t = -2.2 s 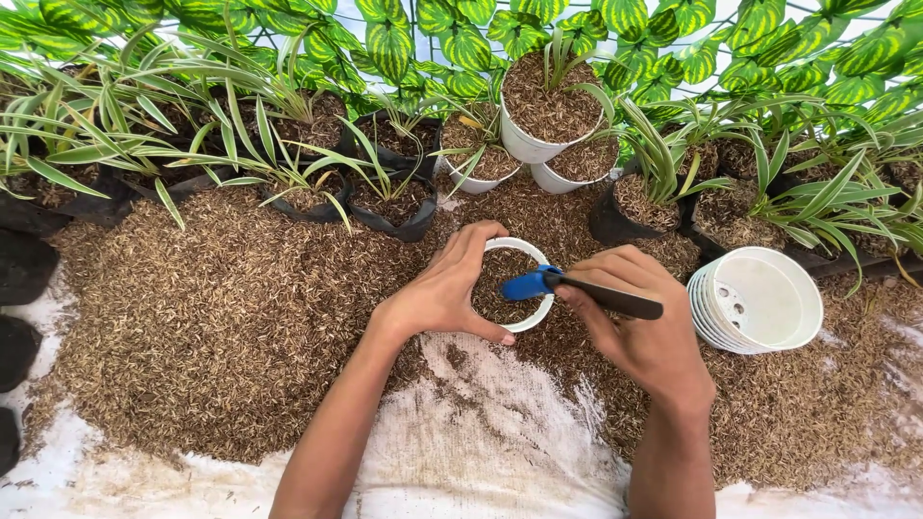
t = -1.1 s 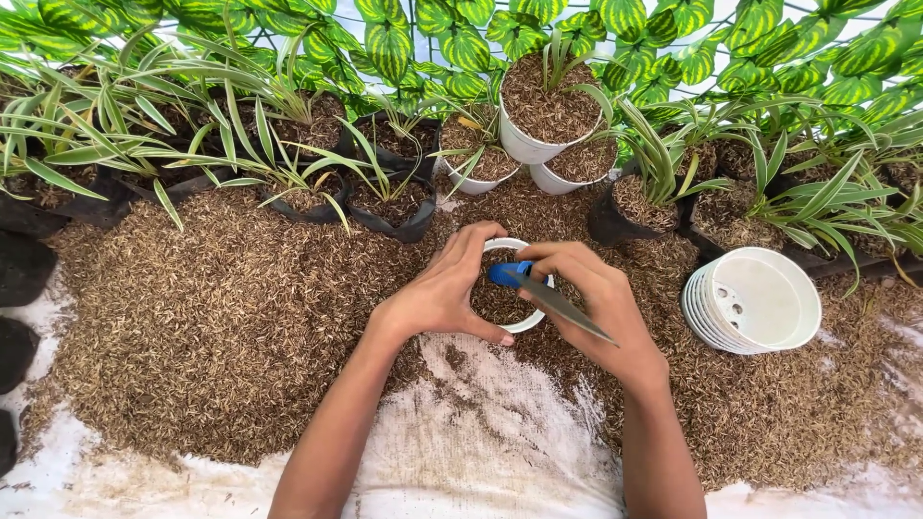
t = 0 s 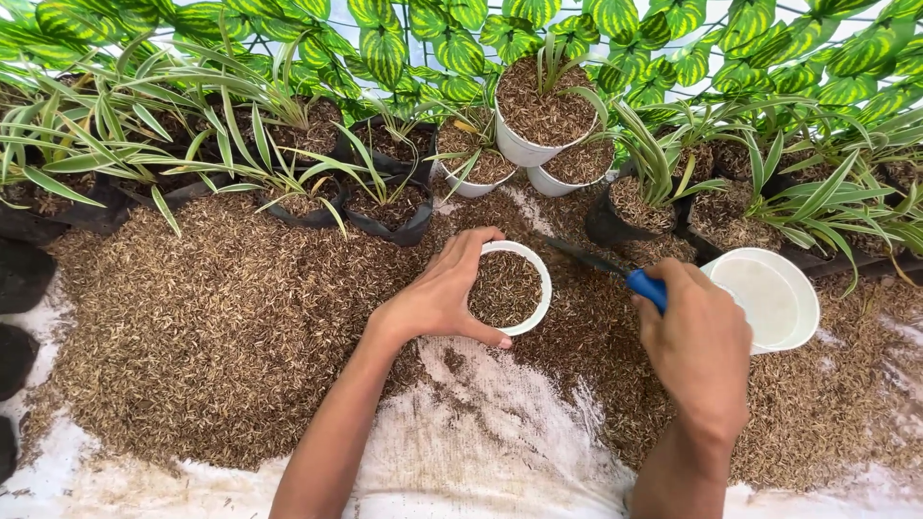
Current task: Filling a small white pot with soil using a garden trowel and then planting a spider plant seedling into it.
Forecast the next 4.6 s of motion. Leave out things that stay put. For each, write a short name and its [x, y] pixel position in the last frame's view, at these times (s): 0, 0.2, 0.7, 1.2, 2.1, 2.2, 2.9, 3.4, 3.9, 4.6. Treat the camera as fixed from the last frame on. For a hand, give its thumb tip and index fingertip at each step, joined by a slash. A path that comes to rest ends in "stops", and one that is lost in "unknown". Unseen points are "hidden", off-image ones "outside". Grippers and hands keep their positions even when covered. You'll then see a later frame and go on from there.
garden trowel with blue handle: [611, 268] [620, 253] [612, 266] [607, 260] [616, 248] [614, 248] [599, 258] [600, 263] stops
right hand: [641, 303]/[650, 281] [640, 281]/[650, 269] [640, 289]/[655, 282] [621, 261]/[645, 255] [634, 273]/[669, 251] [628, 276]/[661, 251] [605, 280]/[631, 257] [618, 267]/[632, 273] [621, 275]/[627, 245] [563, 264]/[564, 260]

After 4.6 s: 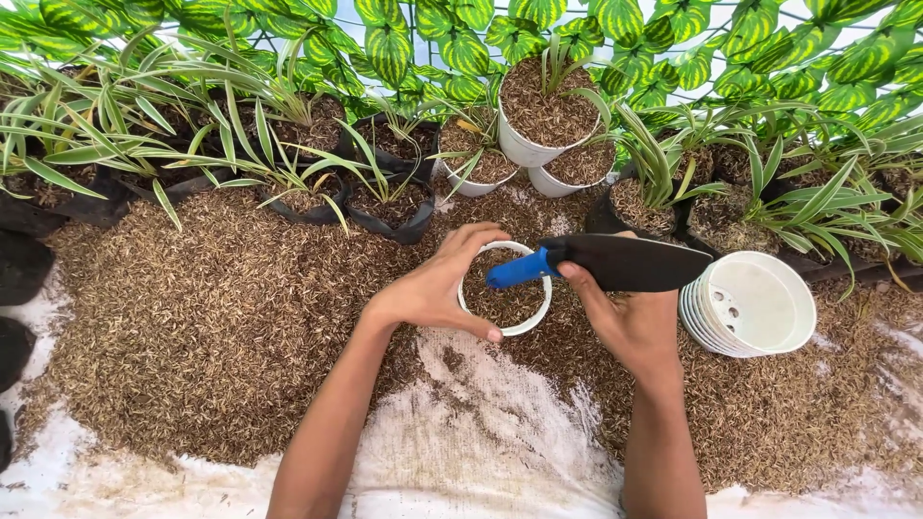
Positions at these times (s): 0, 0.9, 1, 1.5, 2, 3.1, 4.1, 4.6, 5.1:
garden trowel with blue handle: [594, 262] [583, 271] [589, 273] [576, 276] [574, 290] [570, 296] [561, 299] [566, 294] [610, 267]
left hand: [503, 346]/[506, 236] [464, 222]/[529, 242] [461, 225]/[529, 240] [461, 227]/[528, 242] [461, 224]/[525, 238] [459, 226]/[524, 239] [454, 223]/[527, 236] [456, 224]/[527, 238] [460, 237]/[525, 236]
right hand: [563, 263]/[564, 259] [566, 267]/[570, 274] [565, 265]/[564, 270] [555, 268]/[560, 268] [551, 285]/[553, 282] [549, 295]/[546, 291] [550, 297]/[545, 292] [535, 301]/[536, 290] [633, 296]/[644, 274]

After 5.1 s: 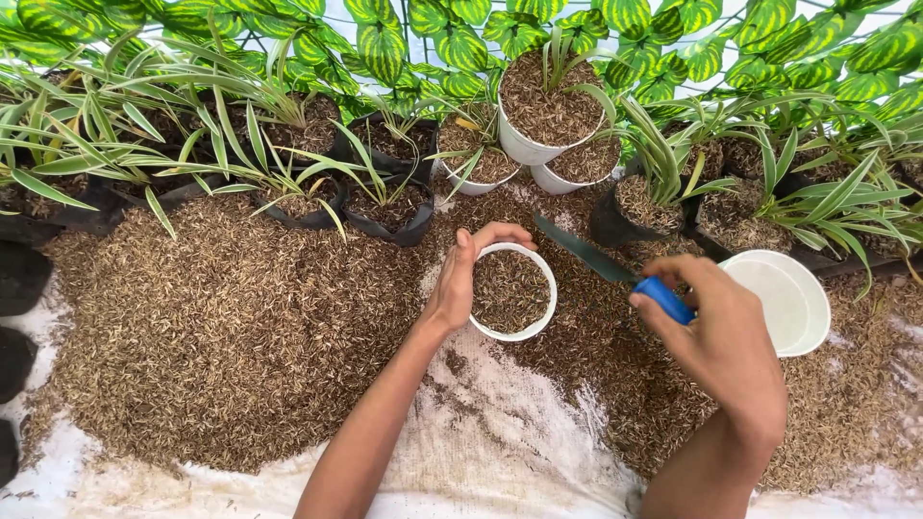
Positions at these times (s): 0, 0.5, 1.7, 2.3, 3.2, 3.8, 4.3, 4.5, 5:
garden trowel with blue handle: [614, 271] [603, 258] [603, 264] [606, 249] [598, 258] [647, 220] [588, 264] [580, 273] [593, 286]
left hand: [461, 242]/[527, 239] [458, 227]/[527, 238] [464, 234]/[512, 229] [461, 226]/[514, 222] [467, 228]/[510, 218] [444, 250]/[525, 237] [450, 249]/[521, 228] [448, 245]/[521, 228] [456, 238]/[529, 238]
right hand: [638, 300]/[649, 278] [632, 281]/[633, 262] [633, 281]/[655, 298] [625, 275]/[641, 274] [622, 268]/[642, 280] [653, 251]/[648, 231] [565, 266]/[561, 256] [553, 271]/[555, 265] [572, 281]/[577, 287]

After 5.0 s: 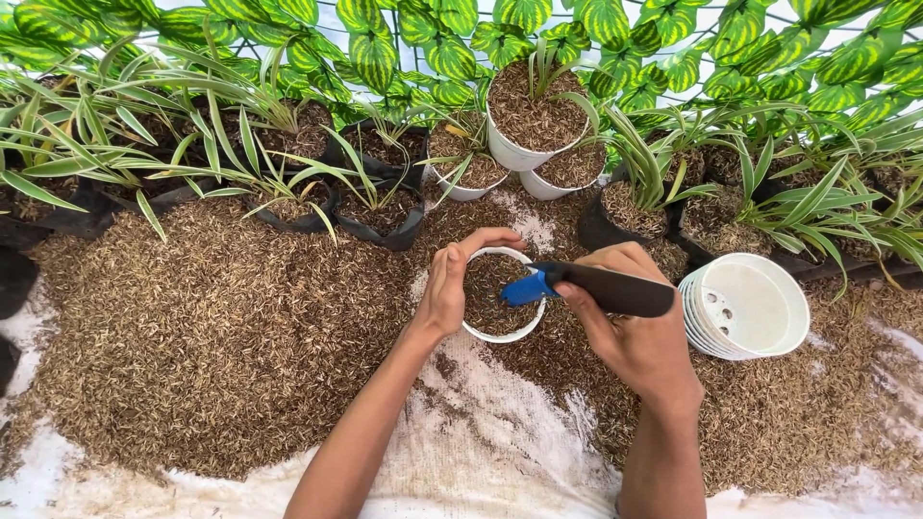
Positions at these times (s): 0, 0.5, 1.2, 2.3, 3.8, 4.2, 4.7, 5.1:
garden trowel with blue handle: [583, 285] [558, 292] [582, 290] [555, 305] [568, 297] [573, 290] [585, 292] [552, 301]
right hand: [562, 282]/[567, 287] [546, 283]/[547, 283] [558, 271]/[561, 280] [540, 297]/[534, 294] [548, 295]/[558, 301] [550, 284]/[555, 286] [560, 287]/[562, 292] [526, 305]/[529, 291]

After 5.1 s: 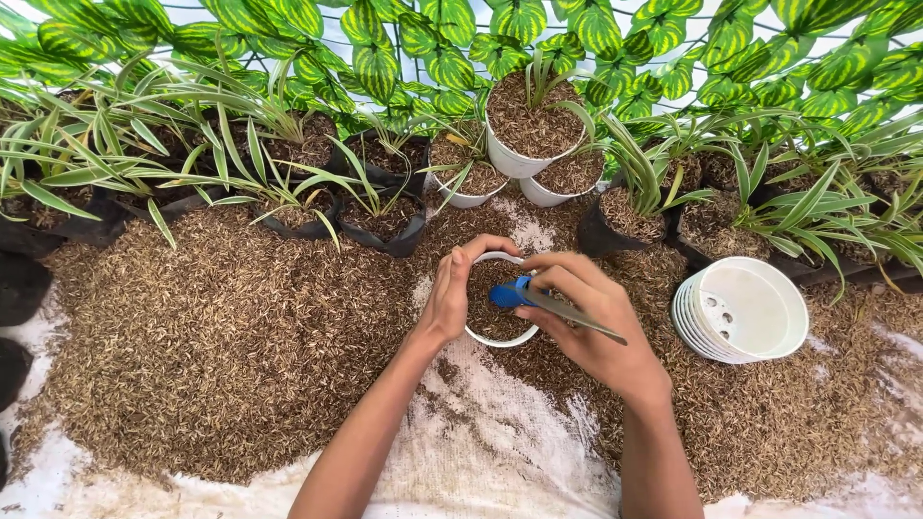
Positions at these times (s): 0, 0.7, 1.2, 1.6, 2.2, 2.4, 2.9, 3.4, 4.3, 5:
garden trowel with blue handle: [549, 306] [630, 286] [608, 278] [599, 285] [590, 282] [589, 283] [590, 275] [609, 248] [563, 272] [606, 239]
left hand: [452, 243]/[518, 254] [463, 259]/[515, 253] [462, 260]/[514, 256] [463, 260]/[515, 257] [464, 260]/[509, 252] [474, 247]/[508, 234] [475, 247]/[502, 243] [470, 250]/[495, 228] [476, 238]/[497, 244] [452, 234]/[490, 228]
right hand: [524, 309]/[526, 296] [649, 318]/[660, 308] [625, 309]/[630, 296] [620, 312]/[627, 301] [619, 304]/[625, 292] [614, 311]/[616, 298] [617, 298]/[620, 296] [628, 278]/[650, 264] [574, 293]/[591, 282] [629, 270]/[638, 259]

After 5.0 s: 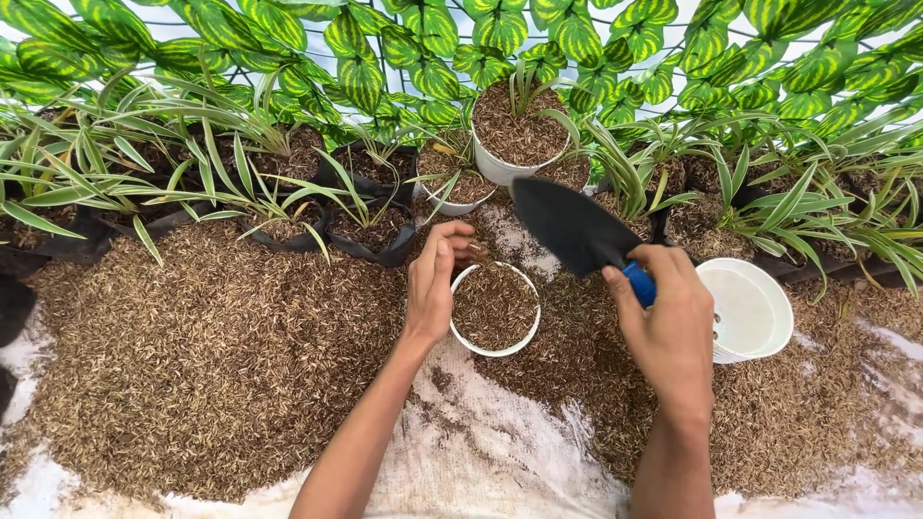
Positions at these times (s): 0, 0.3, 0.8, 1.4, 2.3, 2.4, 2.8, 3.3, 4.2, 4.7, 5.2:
small white plastic pot: [495, 308] [495, 307] [495, 308] [495, 307] [494, 301] [493, 301] [494, 305] [493, 304] [490, 304] [446, 283] [407, 274]
garden trowel with blue handle: [593, 241] [639, 238] [587, 261] [578, 285] [586, 285] [586, 285] [584, 282] [575, 281] [567, 299] [593, 258] [482, 273]
left hand: [441, 241]/[478, 233] [445, 250]/[496, 244] [445, 250]/[488, 243] [451, 253]/[506, 256] [472, 255]/[507, 242] [467, 256]/[508, 242] [507, 292]/[509, 250] [491, 368]/[505, 252] [493, 362]/[504, 254] [460, 351]/[451, 215] [435, 344]/[404, 203]
right hand: [615, 270]/[625, 259] [617, 270]/[619, 255] [562, 261]/[553, 258] [558, 280]/[553, 277] [560, 274]/[563, 271] [561, 274]/[562, 271] [567, 278]/[570, 279] [555, 279]/[559, 281] [553, 300]/[550, 301] [617, 288]/[613, 262] [502, 302]/[493, 283]

